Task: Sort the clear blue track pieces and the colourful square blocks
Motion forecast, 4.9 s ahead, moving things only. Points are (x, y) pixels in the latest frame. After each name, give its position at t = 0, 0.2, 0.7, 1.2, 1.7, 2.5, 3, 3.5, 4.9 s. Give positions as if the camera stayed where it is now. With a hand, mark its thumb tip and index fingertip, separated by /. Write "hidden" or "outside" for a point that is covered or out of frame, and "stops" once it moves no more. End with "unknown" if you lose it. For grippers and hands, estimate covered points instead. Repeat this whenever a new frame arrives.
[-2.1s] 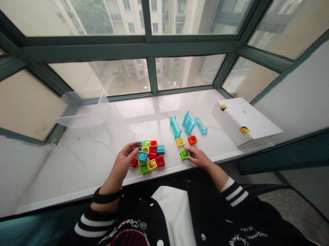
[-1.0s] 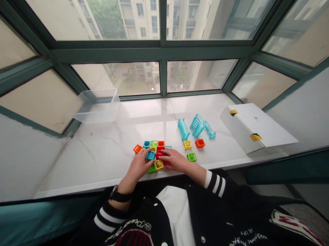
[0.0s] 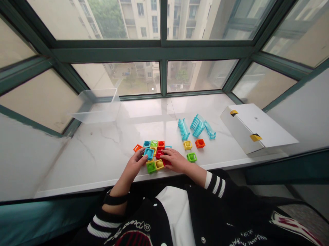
blue square block: (149, 154) (152, 152) (163, 151) (167, 150) (189, 145) (214, 142) stops
left hand: (148, 155)/(147, 149) (151, 155)/(150, 146) (163, 159)/(160, 145) (166, 157)/(163, 146) (169, 158)/(170, 146) (153, 156)/(151, 149) (152, 155)/(151, 150) (150, 155)/(149, 150) (149, 155)/(148, 150)
right hand: (165, 167)/(159, 157) (163, 161)/(160, 150) (165, 155)/(166, 143) (166, 158)/(167, 142) (186, 152)/(190, 136) (211, 145)/(214, 137) (212, 143)/(217, 137) (219, 135)/(215, 139) (209, 144)/(211, 136)

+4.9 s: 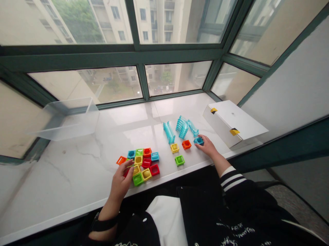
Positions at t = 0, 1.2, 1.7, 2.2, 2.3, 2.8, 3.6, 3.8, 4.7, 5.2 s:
red square block: (154, 170) (154, 170) (154, 170) (154, 170) (155, 170) (157, 167) (155, 162) (155, 163) (164, 157) (197, 148)
left hand: (134, 167)/(132, 161) (132, 169)/(132, 163) (139, 172)/(138, 164) (150, 176)/(152, 167) (150, 176)/(152, 168) (147, 177)/(150, 170) (157, 167)/(154, 159) (157, 168)/(154, 159) (160, 166)/(158, 157) (152, 164)/(151, 157)
right hand: (196, 144)/(197, 136) (186, 147)/(185, 142) (174, 149)/(171, 147) (157, 174)/(151, 167) (157, 174)/(151, 168) (161, 170)/(155, 165) (159, 167)/(155, 155) (158, 167)/(155, 155) (163, 165)/(161, 148) (193, 154)/(197, 143)

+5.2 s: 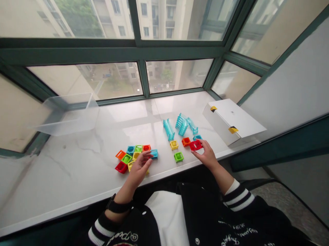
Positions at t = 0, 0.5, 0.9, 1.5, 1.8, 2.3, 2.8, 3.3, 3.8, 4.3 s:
red square block: (196, 145) (192, 154) stops
left hand: (151, 160)/(151, 153) (148, 160)/(148, 154) (147, 160)/(147, 154) (135, 161)/(134, 155) (133, 161)/(132, 156) (132, 161)/(130, 156) (129, 161)/(128, 157) (132, 168)/(129, 160) (138, 177)/(140, 167) (138, 177)/(141, 168)
right hand: (192, 150)/(196, 140) (190, 159)/(192, 150) (190, 158)/(191, 148) (194, 145)/(193, 139) (186, 143)/(185, 137) (186, 143)/(185, 139) (186, 143)/(185, 138) (171, 147)/(166, 145) (149, 174)/(144, 170) (148, 175)/(143, 170)

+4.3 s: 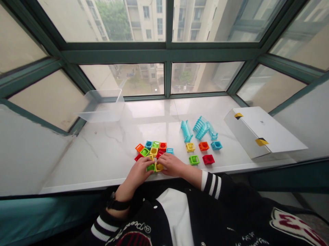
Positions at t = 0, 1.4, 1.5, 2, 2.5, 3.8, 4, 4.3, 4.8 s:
yellow square block: (159, 167) (171, 156) (173, 157) (176, 155) (189, 151) (192, 144) stops
left hand: (152, 171)/(156, 163) (170, 162)/(168, 154) (171, 163)/(168, 154) (173, 162)/(172, 151) (186, 158)/(184, 148) (187, 151)/(187, 143) (187, 151)/(187, 142) (188, 150)/(188, 144) (188, 151)/(188, 145)
right hand: (162, 170)/(158, 165) (175, 163)/(172, 151) (175, 163)/(173, 151) (177, 160)/(177, 147) (191, 158)/(190, 145) (194, 148)/(193, 139) stops

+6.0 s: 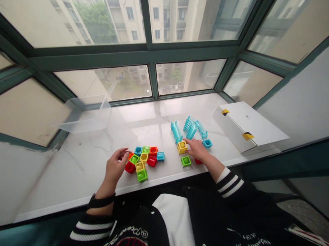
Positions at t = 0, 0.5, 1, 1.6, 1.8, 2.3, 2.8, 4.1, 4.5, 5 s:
blue square block: (160, 156) (160, 156) (161, 157) (163, 162) (164, 161) (163, 158) (162, 162) (202, 144) (216, 140) (210, 141)
left hand: (129, 153)/(128, 150) (127, 164)/(126, 160) (157, 164)/(157, 153) (155, 162)/(157, 155) (155, 162)/(156, 157) (162, 169)/(158, 154) (163, 168)/(161, 158) (165, 160)/(166, 152) (155, 160)/(154, 153) (155, 160)/(155, 154)
right hand: (186, 151)/(183, 140) (190, 145)/(184, 140) (163, 162)/(159, 153) (167, 166)/(161, 159) (168, 164)/(164, 155) (166, 162)/(165, 151) (166, 166)/(162, 155) (200, 148)/(202, 138) (214, 143)/(217, 134) (209, 144)/(210, 136)

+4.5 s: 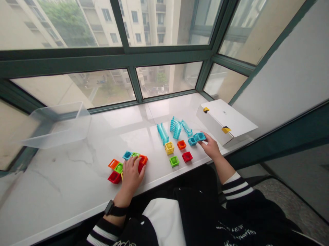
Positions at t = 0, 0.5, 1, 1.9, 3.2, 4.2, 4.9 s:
blue square block: (199, 137) (195, 138) (195, 138) stops
green square block: (124, 186) (124, 186) (124, 186) (124, 186) (124, 186) (140, 179) (143, 167)
left hand: (143, 165)/(142, 158) (144, 165)/(143, 159) (143, 166)/(142, 159) (143, 166)/(143, 159) (118, 177)/(121, 170) (135, 182)/(133, 182) (136, 179)/(133, 170)
right hand: (198, 140)/(200, 132) (195, 142)/(195, 134) (192, 144)/(196, 134) (192, 144)/(194, 135) (161, 160)/(154, 159) (146, 186)/(144, 180) (150, 170)/(147, 158)

